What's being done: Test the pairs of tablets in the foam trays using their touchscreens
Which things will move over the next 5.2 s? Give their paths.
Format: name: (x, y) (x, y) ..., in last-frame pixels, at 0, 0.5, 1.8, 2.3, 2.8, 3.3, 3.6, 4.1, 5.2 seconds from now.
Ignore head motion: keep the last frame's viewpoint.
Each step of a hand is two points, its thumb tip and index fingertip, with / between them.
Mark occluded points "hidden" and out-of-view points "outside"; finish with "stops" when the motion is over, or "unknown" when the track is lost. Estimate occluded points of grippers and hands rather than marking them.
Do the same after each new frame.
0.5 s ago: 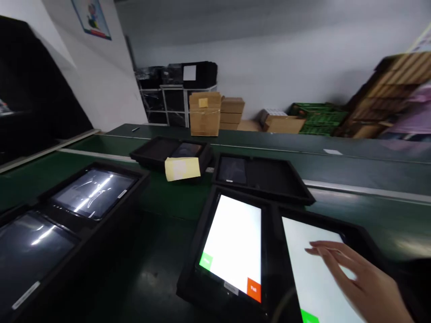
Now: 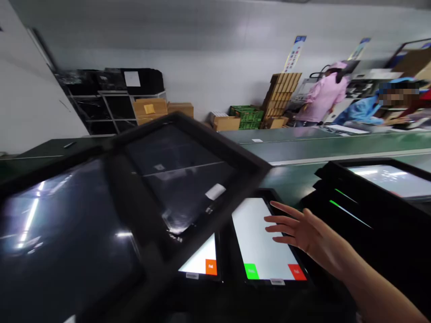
black foam tray with two tablets: (128, 260) (228, 229) stops
right hand: (302, 206)/(269, 203) (299, 222)/(295, 212) (272, 192)/(270, 188) (268, 196)/(261, 200) (264, 206)/(257, 210) (266, 203)/(256, 200) (267, 203)/(257, 203) (282, 245)/(272, 253) (288, 242)/(273, 249)

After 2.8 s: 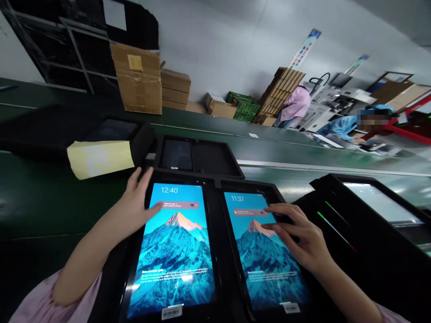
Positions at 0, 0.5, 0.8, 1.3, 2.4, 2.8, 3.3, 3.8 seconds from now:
left hand: (162, 198)/(146, 169) (164, 214)/(148, 174) (159, 196)/(140, 171) (164, 245)/(152, 195) (164, 244)/(161, 198) (159, 263)/(165, 210) (139, 283)/(160, 216) (140, 283)/(160, 221)
right hand: (274, 225)/(262, 228) (275, 220)/(262, 214) (278, 222)/(264, 219) (294, 283)/(277, 287) (304, 283)/(284, 289) (281, 298)/(260, 304) unknown

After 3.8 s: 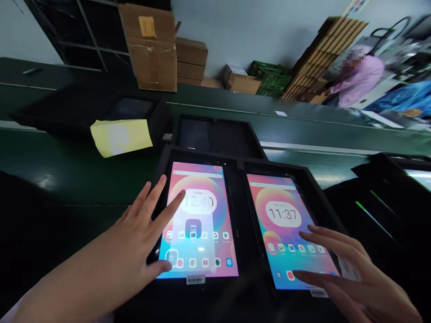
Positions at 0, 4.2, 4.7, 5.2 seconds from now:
right hand: (330, 276)/(298, 277) (313, 206)/(295, 205) (321, 204)/(298, 200) (214, 201)/(202, 200)

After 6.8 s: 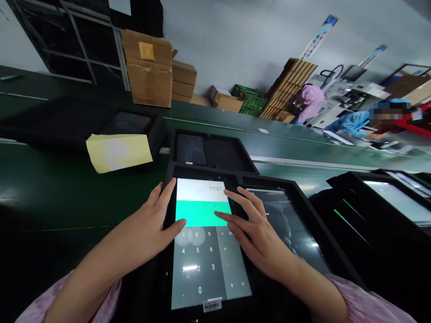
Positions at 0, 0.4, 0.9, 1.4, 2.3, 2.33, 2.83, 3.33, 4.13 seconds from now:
left hand: (185, 213)/(167, 178) (183, 206)/(166, 177) (183, 194)/(165, 171) (182, 188)/(164, 165) (184, 182)/(166, 163) (183, 182)/(167, 164) (182, 188)/(173, 163) unknown
right hand: (230, 222)/(216, 214) (231, 222)/(216, 215) (279, 210)/(264, 204) (291, 212)/(273, 206) (276, 224)/(259, 222) (275, 224)/(259, 223) (291, 213)/(276, 218) (281, 212)/(266, 200) (290, 210)/(273, 205)

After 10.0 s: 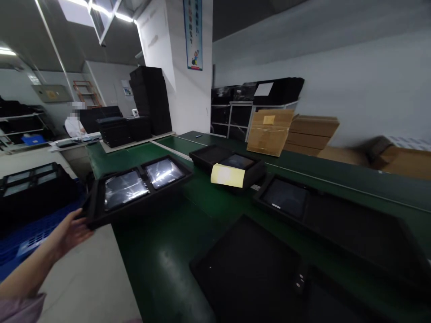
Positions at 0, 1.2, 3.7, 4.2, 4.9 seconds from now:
black foam tray with two tablets: (143, 184) (273, 271) (270, 247) stops

